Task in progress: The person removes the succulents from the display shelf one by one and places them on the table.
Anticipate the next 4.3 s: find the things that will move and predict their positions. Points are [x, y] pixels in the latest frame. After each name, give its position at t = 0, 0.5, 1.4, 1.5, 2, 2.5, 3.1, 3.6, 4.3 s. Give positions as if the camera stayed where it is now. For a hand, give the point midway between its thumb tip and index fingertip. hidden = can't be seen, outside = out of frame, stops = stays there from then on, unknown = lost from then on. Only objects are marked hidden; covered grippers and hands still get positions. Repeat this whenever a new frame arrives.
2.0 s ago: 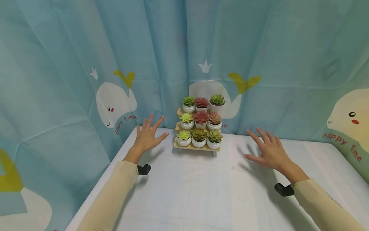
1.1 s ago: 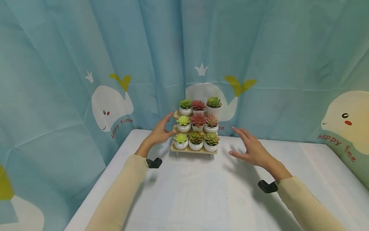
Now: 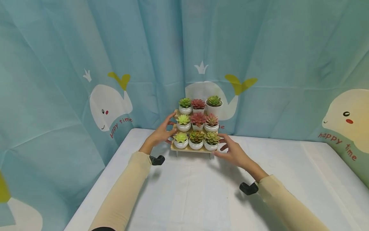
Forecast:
olive green succulent in white pot: [212, 141] [212, 141] [212, 141] [212, 141] [212, 142] [218, 134] [223, 134] [232, 135] [240, 136]
right hand: [215, 144] [214, 143] [214, 143] [214, 143] [214, 142] [220, 135] [224, 136] [233, 136] [242, 137]

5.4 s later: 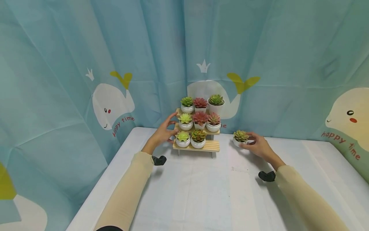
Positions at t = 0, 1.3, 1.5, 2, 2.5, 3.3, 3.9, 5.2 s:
right hand: [242, 139] [242, 140] [242, 140] [242, 140] [247, 137] [251, 130] [246, 131] [218, 139]

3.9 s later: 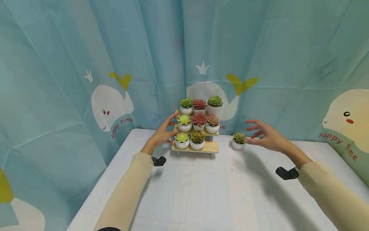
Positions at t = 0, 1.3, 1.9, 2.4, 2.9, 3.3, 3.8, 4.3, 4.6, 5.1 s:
red-tipped green succulent in white pot: [197, 141] [197, 141] [197, 141] [197, 141] [197, 140] [197, 140] [197, 140] [199, 140] [201, 140] [206, 141]
right hand: [244, 132] [217, 140] [206, 143] [201, 142] [199, 141] [199, 141] [199, 141] [201, 141] [203, 140] [207, 142]

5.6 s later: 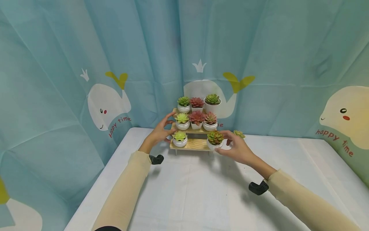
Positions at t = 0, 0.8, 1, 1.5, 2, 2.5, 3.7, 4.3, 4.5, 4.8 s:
red-tipped green succulent in white pot: [215, 141] [241, 130] [246, 129] [253, 128] [257, 132] [255, 137] stops
right hand: [217, 141] [243, 132] [248, 131] [255, 130] [259, 133] [257, 137] [257, 140] stops

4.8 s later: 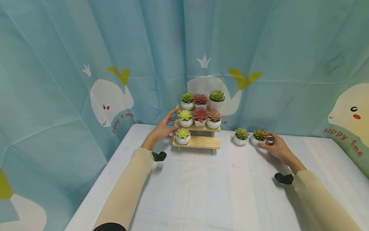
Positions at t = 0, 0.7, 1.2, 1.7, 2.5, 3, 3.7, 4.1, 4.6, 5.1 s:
right hand: [262, 138] [262, 138] [262, 138] [267, 133] [270, 125] [262, 123] [241, 127] [230, 130] [213, 135] [197, 137]

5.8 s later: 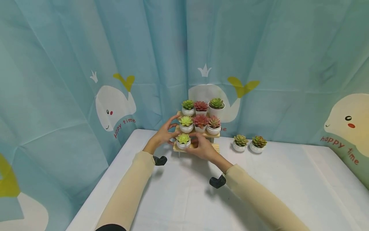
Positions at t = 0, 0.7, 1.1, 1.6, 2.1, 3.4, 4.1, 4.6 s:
lime green succulent in white pot: [183, 141] [183, 141] [183, 141] [185, 143] [192, 146] [241, 142] [269, 137] [279, 139]
right hand: [186, 142] [185, 142] [185, 142] [186, 144] [193, 147] [242, 144] [271, 138] [282, 140]

